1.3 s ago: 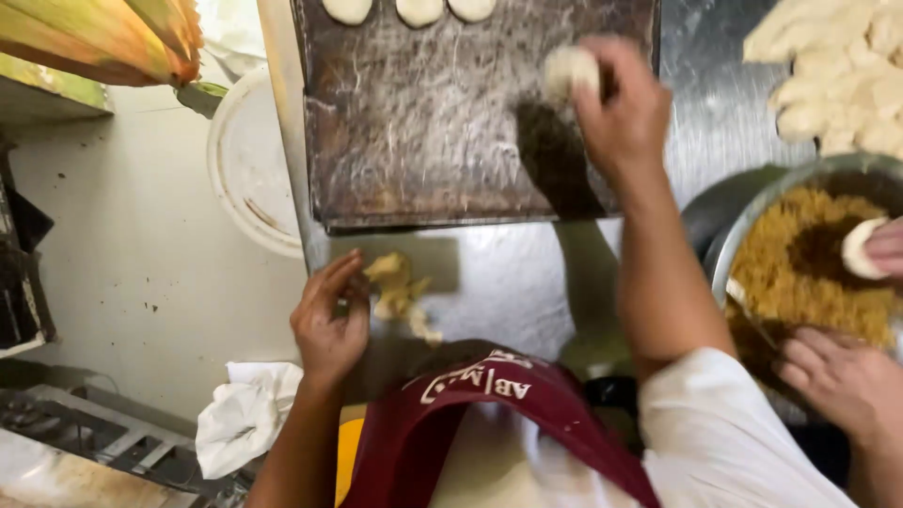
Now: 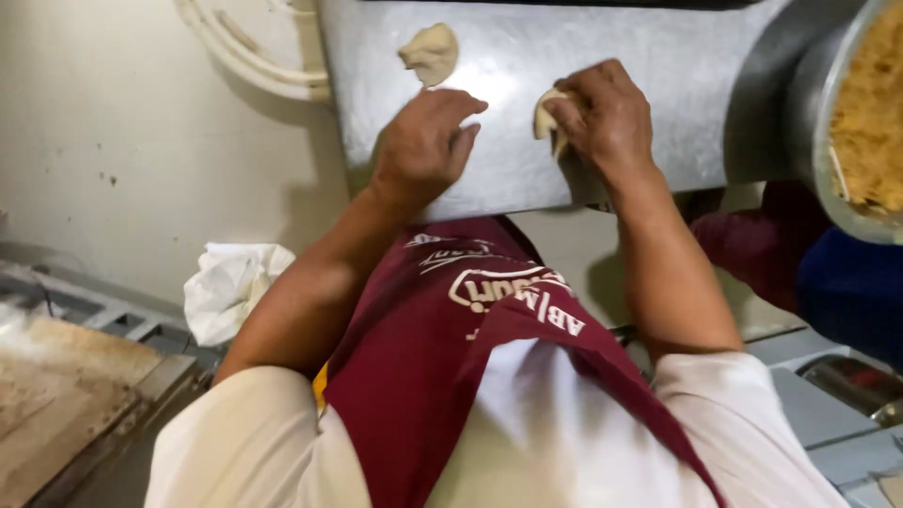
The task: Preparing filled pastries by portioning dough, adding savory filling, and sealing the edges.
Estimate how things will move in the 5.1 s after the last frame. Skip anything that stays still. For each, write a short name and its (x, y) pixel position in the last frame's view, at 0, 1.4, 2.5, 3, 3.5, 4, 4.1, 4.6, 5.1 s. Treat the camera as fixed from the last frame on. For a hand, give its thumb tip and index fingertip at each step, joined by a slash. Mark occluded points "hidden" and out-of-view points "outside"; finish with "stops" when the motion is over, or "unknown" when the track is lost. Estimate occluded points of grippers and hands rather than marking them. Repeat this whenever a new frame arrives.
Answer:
dough pastry piece: (550, 116) (585, 107) (588, 126) (585, 111) (548, 86) (625, 79) (652, 80) (761, 66) outside
metal fork: (840, 175) (840, 175) (814, 137) (800, 124) (880, 100) (819, 130) (811, 126) (815, 137) (894, 165)
left hand: (474, 128)/(473, 120) (546, 172)/(558, 130) (559, 119)/(545, 102) (548, 112)/(541, 100) (518, 85)/(522, 62) (592, 85)/(590, 69) (614, 73)/(611, 64) (716, 75)/(704, 50) (873, 64)/(845, 86)
right hand: (556, 106)/(573, 92) (590, 109)/(570, 80) (852, 181)/(847, 176) (835, 173)/(834, 179) outside/(886, 158) (858, 167)/(827, 170) (850, 171)/(825, 148) (855, 185)/(843, 170) outside

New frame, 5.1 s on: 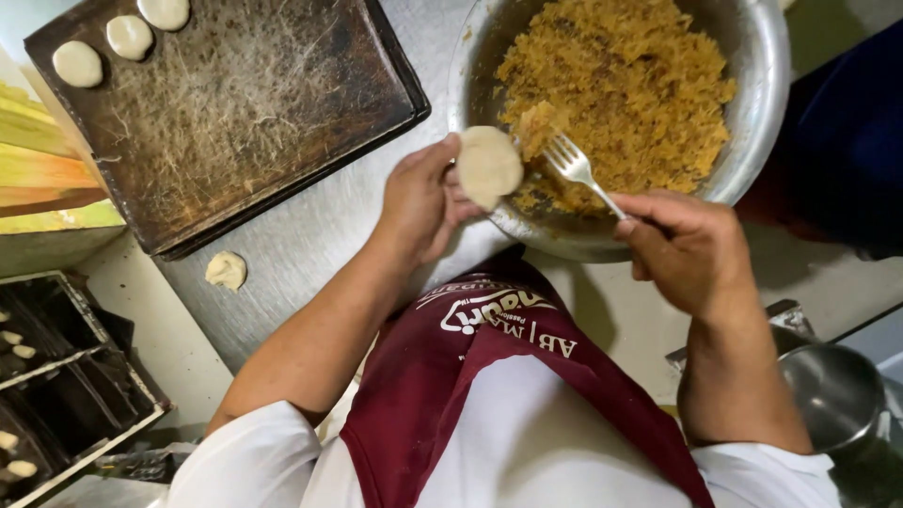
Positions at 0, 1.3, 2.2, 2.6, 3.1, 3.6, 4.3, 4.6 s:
dough pastry piece: (487, 165) (390, 242) (401, 214) (419, 224) (417, 227) (444, 256) (493, 307) outside
metal fork: (587, 178) (609, 186) stops
left hand: (454, 140)/(476, 149) (315, 284)/(312, 249) (340, 276)/(339, 221) (363, 244)/(358, 244) (373, 240)/(345, 209) (388, 318)/(387, 312) (481, 168)/(487, 142) (366, 177)/(367, 160)
right hand: (617, 223)/(608, 199) (342, 273)/(347, 254) (353, 238)/(351, 224) (388, 231)/(377, 231) (388, 231)/(351, 207) (290, 223)/(280, 211) (416, 329)/(424, 307) outside

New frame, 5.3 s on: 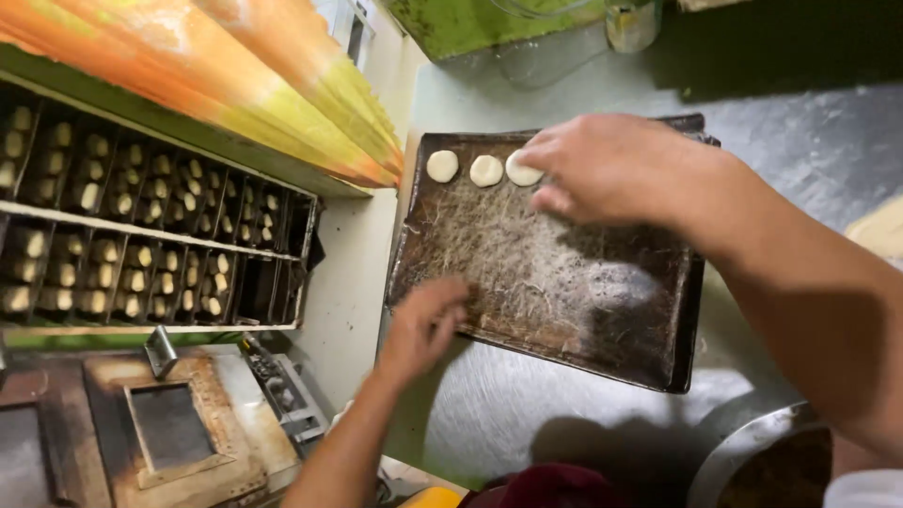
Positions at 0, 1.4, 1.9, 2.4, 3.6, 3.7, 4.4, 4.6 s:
dough pastry piece: (417, 358) (417, 358) (417, 358) (417, 358) (496, 404) (510, 409) (499, 428) (464, 399)
left hand: (455, 309)/(466, 289) (229, 122)/(201, 82) (273, 165)/(232, 133) (371, 376)/(357, 350) (480, 492)/(485, 453) (486, 480)/(484, 423) (479, 451)/(484, 427) (447, 432)/(455, 397)

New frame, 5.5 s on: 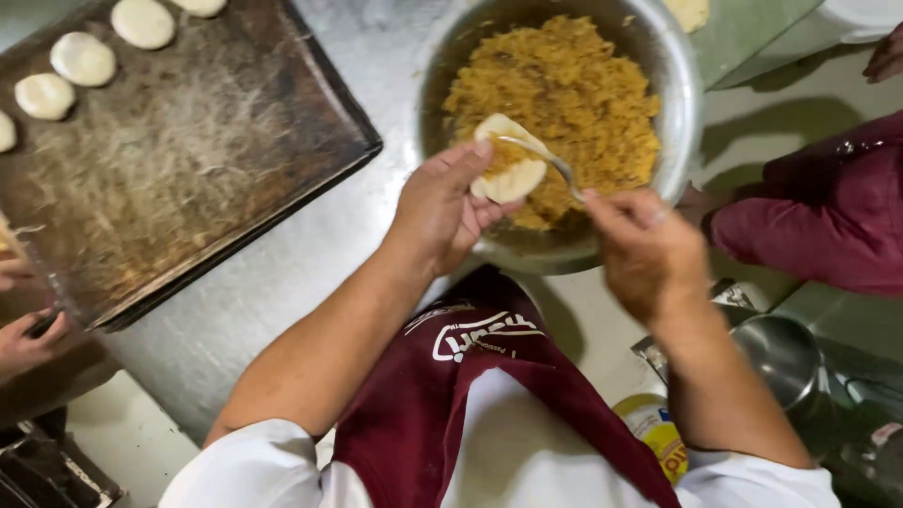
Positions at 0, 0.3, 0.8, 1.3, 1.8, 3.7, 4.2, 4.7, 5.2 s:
dough pastry piece: (508, 158) (496, 148) (345, 257) (336, 277) (329, 276) (57, 195) stops
metal fork: (550, 159) (637, 117) (505, 187) hidden hidden hidden hidden hidden hidden
left hand: (490, 148)/(505, 145) (473, 129)/(494, 129) (344, 311)/(299, 230) (311, 285)/(305, 298) (310, 281)/(276, 260) (308, 133)/(318, 117) outside outside unknown
right hand: (614, 226)/(586, 200) (627, 224)/(664, 133) (329, 302)/(312, 267) (325, 287)/(313, 275) (310, 264)/(270, 245) outside unknown

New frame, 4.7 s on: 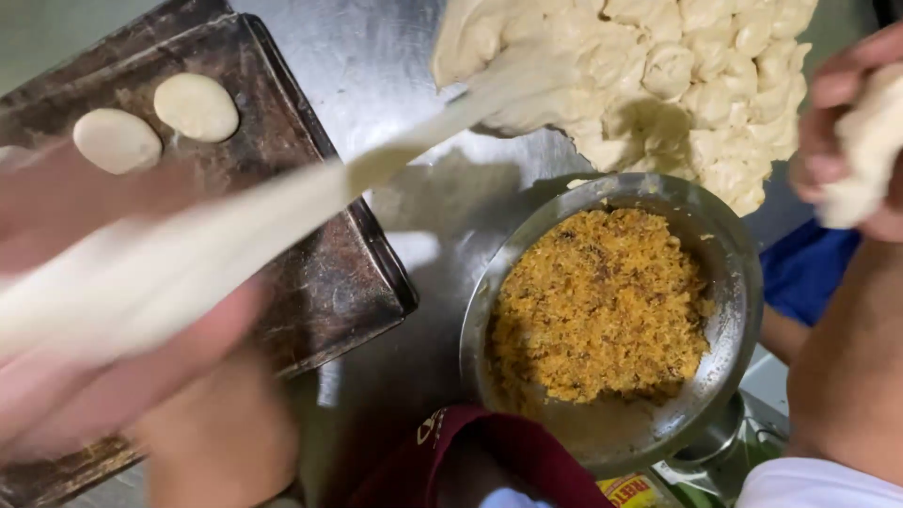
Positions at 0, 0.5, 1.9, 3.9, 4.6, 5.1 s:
larger dough lump: (864, 148) hidden (312, 426) stops
small dough lump: (127, 289) hidden (252, 486) (267, 475) stops
small dough lump: hidden hidden hidden (547, 356) (408, 381) (408, 381)
right hand: outside/(854, 56) (574, 117)/(562, 94) (587, 96)/(586, 107) (467, 491)/(403, 457) outside outside

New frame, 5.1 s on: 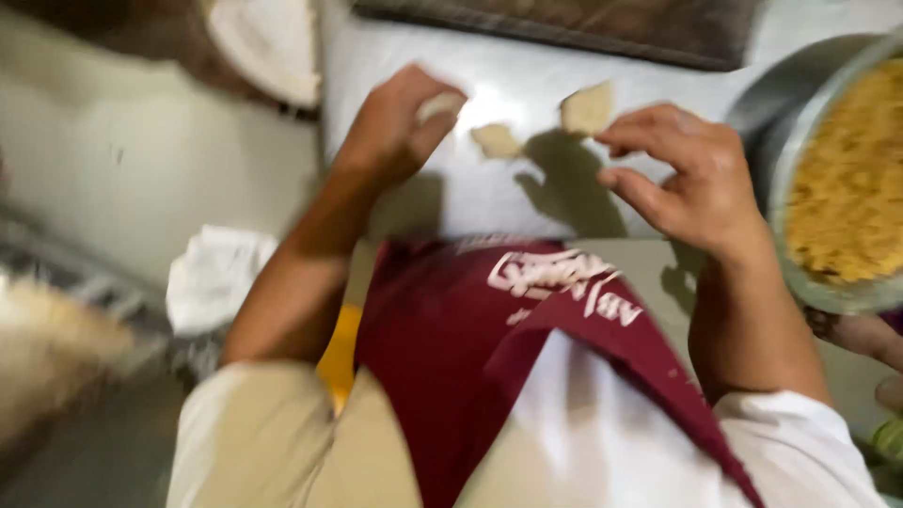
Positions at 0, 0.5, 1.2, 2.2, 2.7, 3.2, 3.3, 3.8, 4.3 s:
ragged dough lump: (439, 106) (491, 58) (456, 69) stops
torn dough piece: hidden hidden outside outside outside outside (901, 14) (701, 69) (596, 194)
left hand: (456, 123)/(459, 115) (498, 83)/(505, 40) outside outside outside outside outside (686, 87)/(694, 73) (549, 219)/(588, 182)
right hand: (599, 180)/(597, 146) outside outside outside outside outside outside outside (611, 226)/(621, 143)

